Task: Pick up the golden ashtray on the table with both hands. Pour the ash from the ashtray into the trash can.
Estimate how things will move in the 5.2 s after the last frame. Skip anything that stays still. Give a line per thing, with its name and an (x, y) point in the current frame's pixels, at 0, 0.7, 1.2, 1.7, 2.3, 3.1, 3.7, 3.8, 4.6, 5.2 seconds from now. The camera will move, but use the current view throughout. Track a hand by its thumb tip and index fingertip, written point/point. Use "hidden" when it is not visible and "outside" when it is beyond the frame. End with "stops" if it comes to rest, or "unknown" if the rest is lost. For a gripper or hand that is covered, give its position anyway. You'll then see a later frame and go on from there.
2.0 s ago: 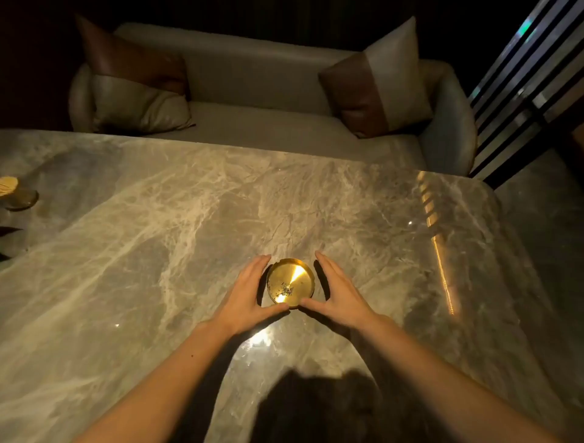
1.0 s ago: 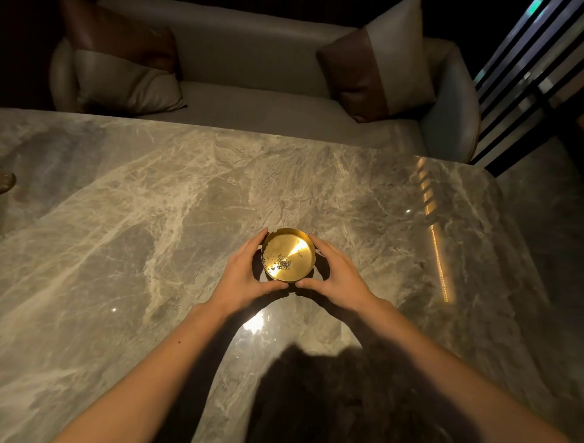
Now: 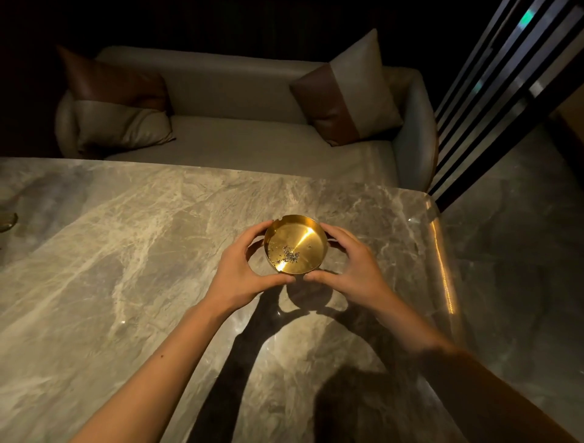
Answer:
golden round ashtray: (296, 245) (285, 238) (384, 249) (504, 280) (529, 301) (526, 336) (469, 343) (462, 344) (436, 347) (428, 347)
left hand: (294, 280)/(276, 223) (282, 272)/(273, 216) (385, 286)/(365, 225) (515, 321)/(481, 255) (535, 339)/(509, 273) (540, 363)/(495, 319) (487, 356)/(450, 334) (477, 356)/(443, 336) (440, 353)/(428, 345) (427, 342)/(416, 345)
right hand: (303, 275)/(315, 221) (291, 270)/(311, 219) (390, 283)/(402, 230) (509, 314)/(510, 256) (532, 337)/(544, 285) (549, 358)/(534, 327) (483, 356)/(473, 336) (475, 356)/(466, 338) (447, 352)/(440, 346) (437, 345)/(435, 347)

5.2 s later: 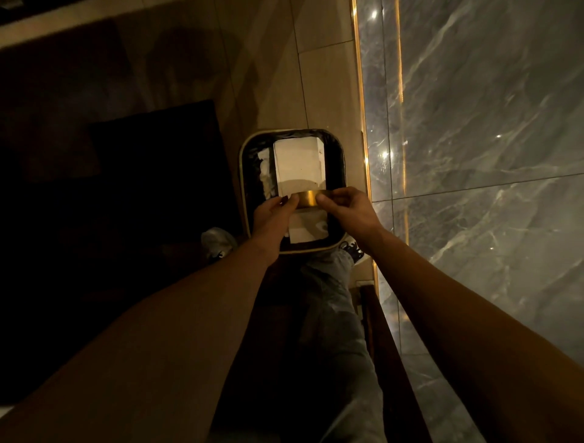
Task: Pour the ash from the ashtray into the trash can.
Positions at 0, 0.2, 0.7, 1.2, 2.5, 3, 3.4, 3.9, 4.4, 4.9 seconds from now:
left hand: (300, 194)/(293, 197) (295, 190)/(283, 196) (285, 194)/(287, 188) (306, 216)/(282, 173) (311, 221)/(290, 167) (314, 223)/(295, 166) (316, 224)/(297, 167) (311, 219)/(296, 163) (310, 226)/(295, 167) (306, 223)/(292, 164)
right hand: (319, 197)/(331, 192) (321, 191)/(330, 191) (325, 189)/(322, 182) (326, 198)/(325, 179) (320, 216)/(309, 176) (310, 227)/(305, 189) (311, 224)/(310, 187) (309, 225)/(309, 189) (307, 226)/(305, 191) (307, 218)/(309, 182)

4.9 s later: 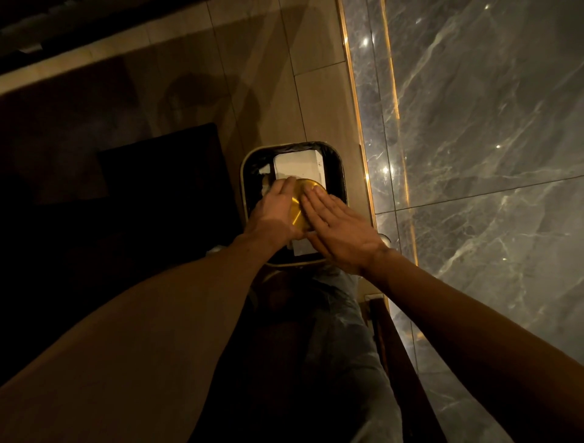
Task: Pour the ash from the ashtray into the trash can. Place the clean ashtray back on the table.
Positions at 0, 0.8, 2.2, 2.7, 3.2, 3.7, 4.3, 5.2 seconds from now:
golden round ashtray: (303, 203) (317, 209) (396, 205) hidden hidden hidden hidden hidden
left hand: (309, 233)/(292, 176) (322, 206)/(298, 191) (406, 308)/(360, 119) unknown
right hand: (309, 227)/(309, 192) (334, 203)/(328, 194) (474, 198)/(455, 151) unknown

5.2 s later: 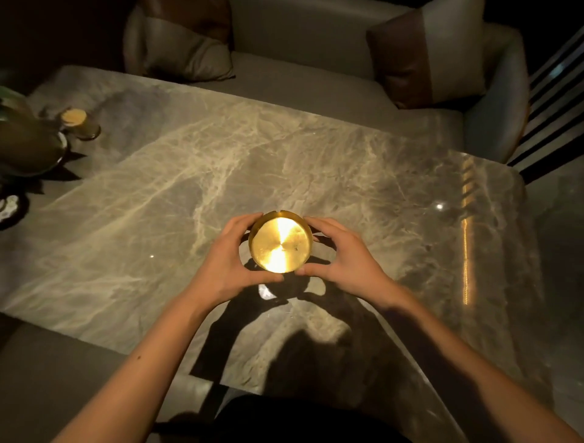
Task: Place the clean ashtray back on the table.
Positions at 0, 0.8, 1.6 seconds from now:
golden round ashtray: (280, 242) (136, 248) outside
left hand: (284, 279)/(267, 215) (136, 283)/(115, 225) outside
right hand: (293, 274)/(297, 220) (148, 273)/(147, 222) outside

